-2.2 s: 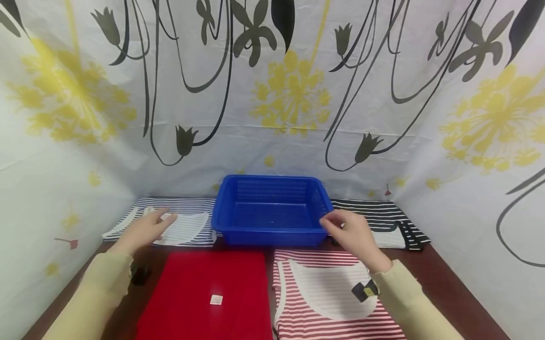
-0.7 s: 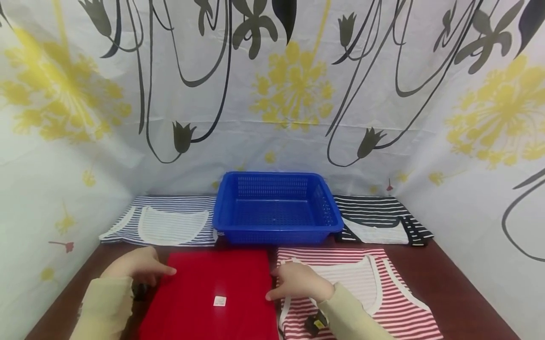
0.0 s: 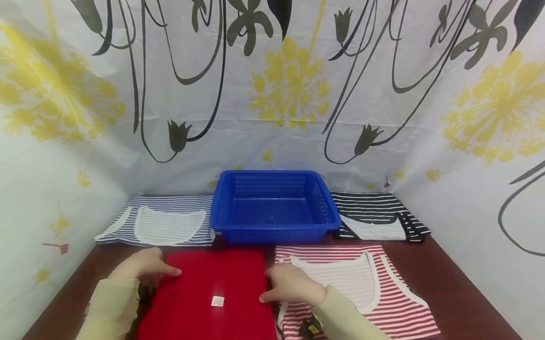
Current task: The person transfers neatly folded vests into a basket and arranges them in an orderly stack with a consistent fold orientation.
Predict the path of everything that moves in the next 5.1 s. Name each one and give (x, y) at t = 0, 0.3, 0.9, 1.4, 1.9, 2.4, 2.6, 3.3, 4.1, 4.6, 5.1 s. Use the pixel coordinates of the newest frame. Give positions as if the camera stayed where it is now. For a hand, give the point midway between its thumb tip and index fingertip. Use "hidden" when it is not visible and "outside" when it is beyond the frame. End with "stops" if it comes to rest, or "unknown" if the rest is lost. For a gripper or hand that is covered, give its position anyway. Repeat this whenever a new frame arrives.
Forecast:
folded red vest: (211, 297) (211, 298) (212, 298) (212, 296) (211, 296) (211, 295) (211, 295) (209, 295) (208, 292) (209, 287) (212, 284)
left hand: (175, 275) (175, 280) (176, 276) (177, 272) (177, 261) (177, 271) (171, 279) (169, 285) (168, 280) (167, 276) (169, 272)
right hand: (270, 295) (269, 292) (267, 290) (261, 282) (260, 285) (261, 289) (261, 289) (262, 288) (264, 289) (270, 289) (272, 287)

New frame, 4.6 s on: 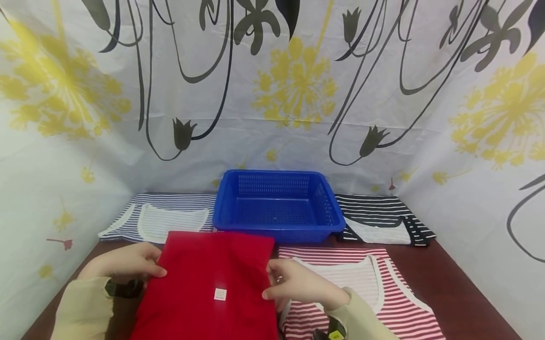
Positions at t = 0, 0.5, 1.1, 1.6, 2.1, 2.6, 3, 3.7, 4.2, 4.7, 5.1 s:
folded red vest: (211, 287) (214, 284) (224, 272) (234, 264) (244, 254) (256, 246) (267, 233) (275, 214) (280, 197) (279, 185) (280, 184)
left hand: (169, 275) (172, 271) (180, 259) (191, 251) (200, 239) (214, 232) (224, 218) (234, 200) (238, 186) (239, 174) (242, 172)
right hand: (273, 291) (275, 288) (282, 277) (294, 262) (300, 247) (312, 236) (322, 223) (329, 200) (331, 180) (327, 168) (328, 165)

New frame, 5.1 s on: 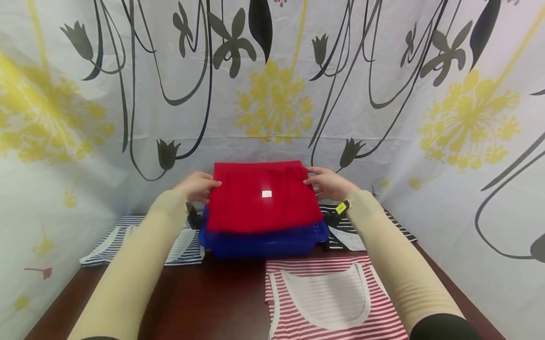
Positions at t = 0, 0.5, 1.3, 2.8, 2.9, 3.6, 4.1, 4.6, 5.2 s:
folded red vest: (263, 195) (267, 197) (263, 208) (260, 216) (260, 217) (261, 220) stops
left hand: (226, 186) (232, 189) (232, 199) (230, 206) (229, 205) (232, 210) (233, 210) (234, 211) (235, 215)
right hand: (308, 176) (309, 179) (302, 191) (298, 209) (298, 210) (297, 212) stops

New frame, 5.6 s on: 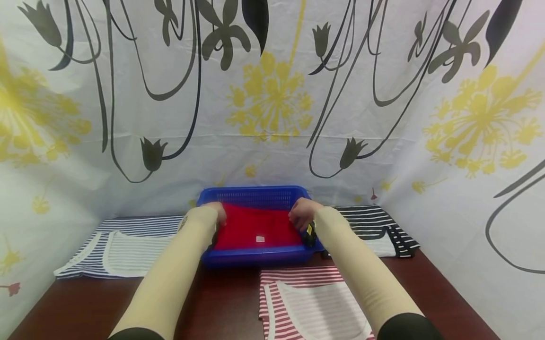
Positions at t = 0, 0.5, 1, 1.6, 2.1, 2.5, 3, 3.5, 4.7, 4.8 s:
left hand: (228, 221) (227, 220) (226, 219) (227, 217) (225, 206) (236, 252) (257, 307) (268, 309) (282, 309) (282, 308)
right hand: (295, 219) (294, 218) (293, 218) (293, 211) (315, 225) (354, 265) (380, 274) (391, 282) (390, 293) (390, 294)

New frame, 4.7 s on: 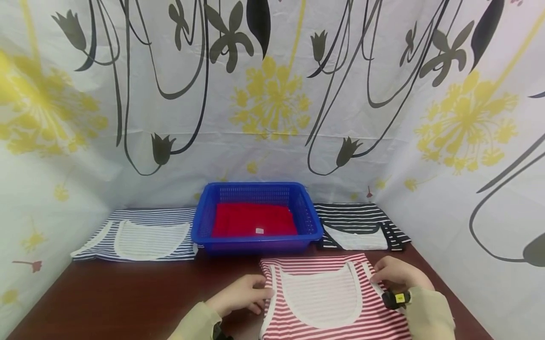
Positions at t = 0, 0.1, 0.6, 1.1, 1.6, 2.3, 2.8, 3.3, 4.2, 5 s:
red and white striped vest: (327, 301) (327, 301) (328, 301) (328, 301) (328, 301) (328, 300) (329, 300) (332, 298) (339, 296) (343, 291)
left hand: (278, 292) (279, 291) (275, 281) (272, 282) (283, 292) (285, 291) (284, 289) (287, 287) (293, 283) (294, 280)
right hand: (380, 281) (380, 281) (378, 279) (376, 280) (376, 282) (375, 280) (376, 278) (380, 275) (390, 265) (399, 259)

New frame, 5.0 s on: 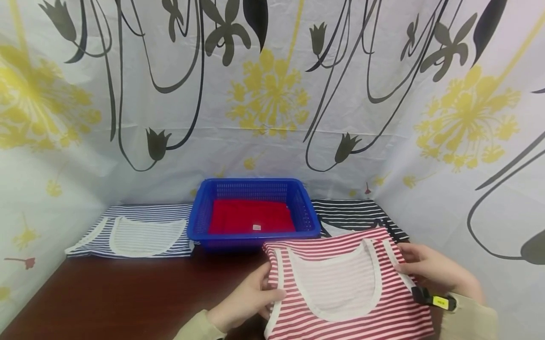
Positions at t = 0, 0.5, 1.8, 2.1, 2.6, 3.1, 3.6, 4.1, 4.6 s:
red and white striped vest: (340, 288) (338, 283) (316, 266) (303, 255) (282, 237) (262, 214) (256, 195) (259, 192) (257, 198)
left hand: (291, 279) (290, 277) (263, 250) (250, 238) (228, 217) (209, 192) (205, 172) (212, 171) (215, 179)
right hand: (397, 257) (394, 255) (373, 231) (364, 221) (344, 204) (324, 188) (316, 173) (312, 173) (309, 178)

